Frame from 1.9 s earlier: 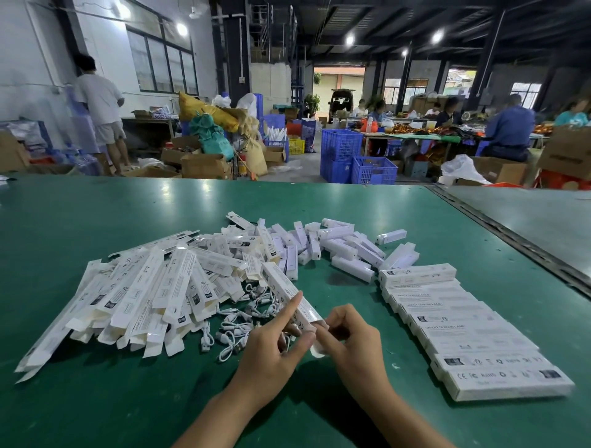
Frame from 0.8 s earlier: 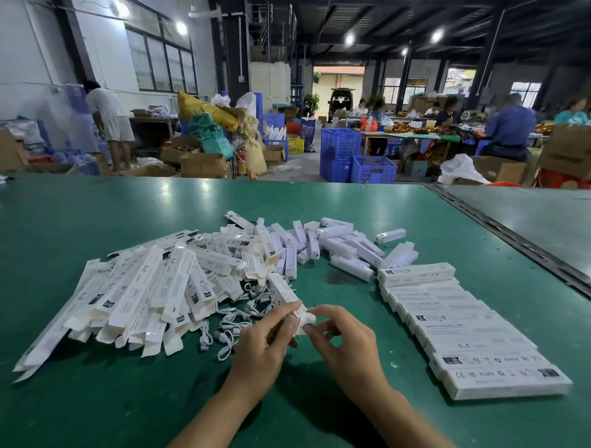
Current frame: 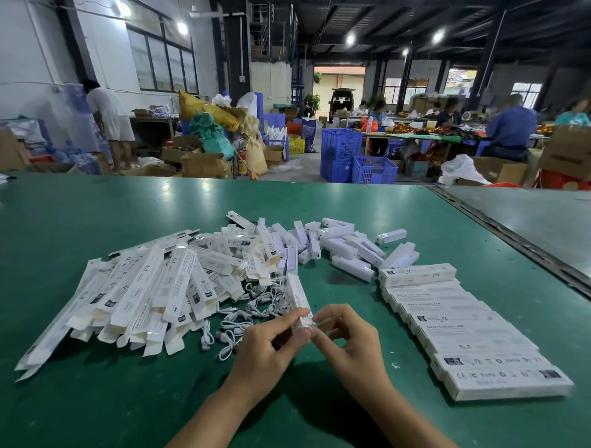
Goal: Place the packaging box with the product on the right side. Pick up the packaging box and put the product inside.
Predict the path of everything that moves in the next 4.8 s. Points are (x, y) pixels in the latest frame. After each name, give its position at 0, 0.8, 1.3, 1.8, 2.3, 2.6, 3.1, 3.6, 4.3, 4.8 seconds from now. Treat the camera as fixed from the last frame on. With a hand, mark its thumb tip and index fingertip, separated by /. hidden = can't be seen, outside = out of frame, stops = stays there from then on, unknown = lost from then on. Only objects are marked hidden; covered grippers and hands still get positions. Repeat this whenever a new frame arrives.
long white printed product box: (298, 299) (391, 280) (419, 286) (426, 281) stops
long white printed box with flaps: (179, 282) (179, 282) (179, 282) (179, 282) (179, 282) (179, 282) (178, 277) (212, 268) (318, 275) (302, 282)
left hand: (309, 329)/(311, 309) (302, 316)/(300, 289) (301, 325)/(299, 297) (298, 320)/(295, 295) (292, 316)/(289, 297) (245, 305)/(231, 296) (201, 315)/(174, 293) (200, 309)/(203, 298) (310, 339)/(310, 334) (290, 305)/(275, 293)
right hand: (308, 330)/(316, 320) (354, 295)/(349, 302) (376, 296)/(369, 289) (366, 302)/(381, 295) (364, 301)/(394, 290) (362, 301)/(386, 282) (360, 301)/(382, 285) (355, 302)/(349, 296) (316, 309)/(301, 297) (314, 324)/(304, 311)

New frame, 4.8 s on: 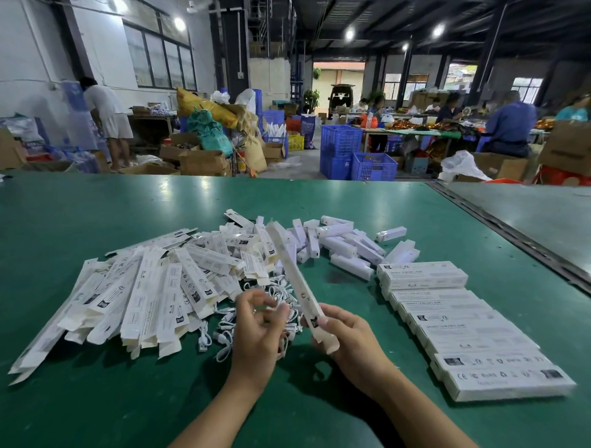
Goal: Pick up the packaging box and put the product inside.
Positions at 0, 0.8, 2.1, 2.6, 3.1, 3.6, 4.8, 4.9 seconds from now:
long white printed box with flaps: (299, 283) (264, 328) (288, 287) (287, 283) (284, 291) (282, 287) (282, 290) (284, 292)
left hand: (287, 306)/(272, 294) (249, 299)/(260, 293) (300, 325)/(302, 297) (306, 324)/(301, 296) (294, 321)/(295, 295) (287, 318)/(293, 297) (306, 333)/(297, 302) (309, 335)/(298, 301)
right hand: (312, 325)/(302, 312) (293, 354)/(284, 340) (316, 329)/(308, 317) (310, 327)/(310, 330) (301, 333)/(298, 321) (306, 329)/(302, 324) stops

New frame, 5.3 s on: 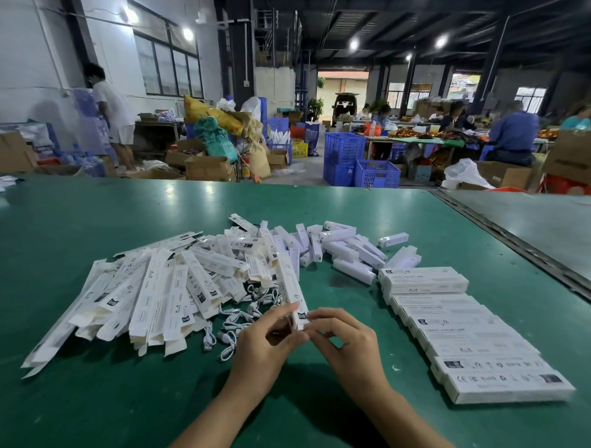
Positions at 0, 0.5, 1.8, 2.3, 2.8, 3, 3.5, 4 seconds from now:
long white printed box with flaps: (292, 289) (313, 301) (230, 294) (229, 295) (223, 296) (222, 296) (231, 294) (247, 297)
small lavender-white rectangular device: (295, 261) (295, 261) (295, 261) (291, 263) (306, 277) (305, 296) (304, 316) (315, 311)
left hand: (311, 335)/(301, 301) (297, 319)/(309, 312) (247, 291)/(240, 290) (244, 291)/(238, 294) (237, 290)/(235, 289) (238, 291)/(234, 287) (246, 293)/(243, 288) (264, 300)/(260, 293)
right hand: (308, 331)/(307, 328) (318, 330)/(318, 301) (300, 282)/(300, 275) (283, 284)/(289, 275) (327, 294)/(325, 291) (327, 322)/(330, 317) (328, 338)/(329, 335) (334, 321)/(343, 318)

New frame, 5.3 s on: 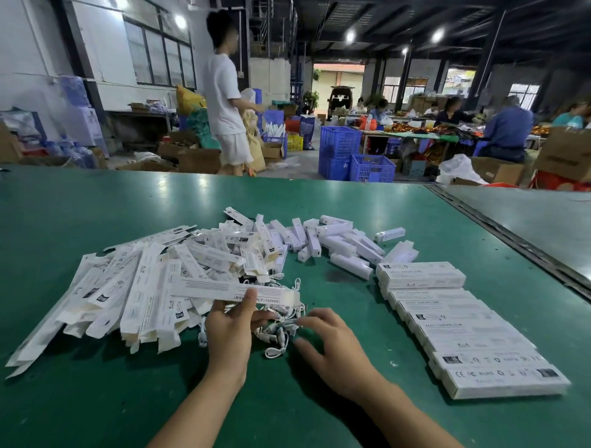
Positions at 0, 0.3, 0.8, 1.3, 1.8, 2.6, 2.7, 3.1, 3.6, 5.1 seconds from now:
long white printed box with flaps: (232, 292) (228, 291) (225, 291) (226, 291) (224, 291) (225, 292) (225, 292) (226, 291) (244, 296) (263, 303)
coiled white USB cable: (298, 323) (300, 332) (334, 299) (341, 337) (343, 352) (344, 351) (346, 351) (341, 344) (335, 325) (323, 322)
left hand: (253, 289)/(249, 289) (248, 288)/(245, 291) (246, 288)/(243, 296) (247, 290)/(243, 293) (247, 289)/(243, 294) (246, 289)/(243, 296) (245, 289)/(243, 296) (247, 290)/(243, 297) (263, 297)/(261, 299) (285, 308)/(281, 306)
right hand: (297, 337)/(292, 321) (298, 341)/(299, 335) (330, 313)/(335, 317) (321, 327)/(340, 318) (340, 368)/(328, 338) (342, 358)/(334, 332) (344, 364)/(339, 329) (343, 352)/(341, 343) (338, 335)/(333, 332) (326, 323)/(333, 295)

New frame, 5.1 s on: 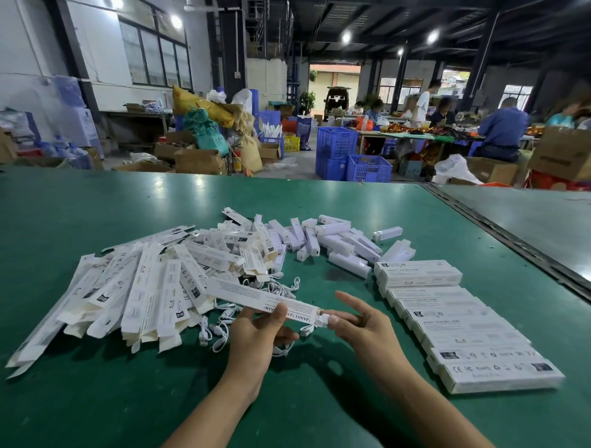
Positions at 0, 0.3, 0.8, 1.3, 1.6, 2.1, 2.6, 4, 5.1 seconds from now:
coiled white USB cable: (322, 320) (324, 320) (325, 321) (324, 318) (326, 319) (325, 316) (329, 314) (337, 311) (325, 319)
left hand: (286, 306)/(281, 305) (290, 309)/(284, 305) (291, 309)/(282, 304) (289, 308)/(283, 303) (297, 312)/(292, 306) (295, 313)/(295, 307) (296, 316)/(297, 305) (298, 318)/(298, 305) (289, 314)/(291, 305)
right hand: (325, 321)/(332, 293) (323, 320)/(334, 298) (324, 320)/(334, 308) (322, 316)/(335, 310) (325, 316)/(338, 312) (324, 314)/(331, 300) (328, 313)/(336, 294) (340, 304)/(339, 295) (319, 331)/(321, 314)

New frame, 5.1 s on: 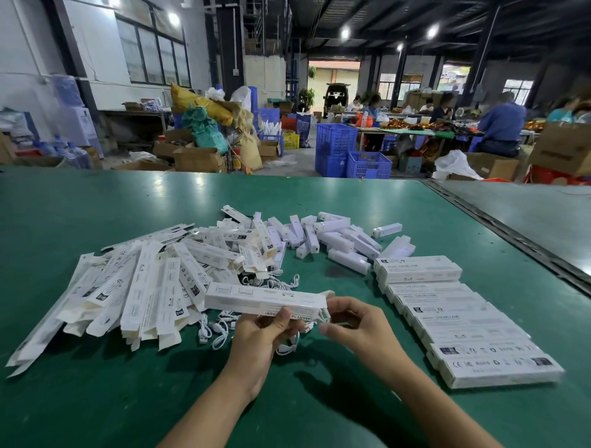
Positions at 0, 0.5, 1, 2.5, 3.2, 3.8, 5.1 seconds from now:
long white printed box with flaps: (266, 301) (268, 304) (273, 309) (289, 286) (290, 285) (298, 294) (298, 299)
coiled white USB cable: (324, 316) (327, 314) (338, 312) hidden hidden hidden hidden
left hand: (288, 312)/(290, 303) (289, 313)/(291, 301) (294, 316)/(296, 305) (308, 312)/(300, 280) (297, 312)/(302, 293) (304, 318)/(308, 298) (316, 333)/(311, 302)
right hand: (318, 328)/(320, 311) (321, 326)/(322, 309) (330, 319)/(336, 310) (315, 322)/(319, 326) (301, 341)/(305, 324) (312, 328)/(319, 309) (315, 324)/(318, 315)

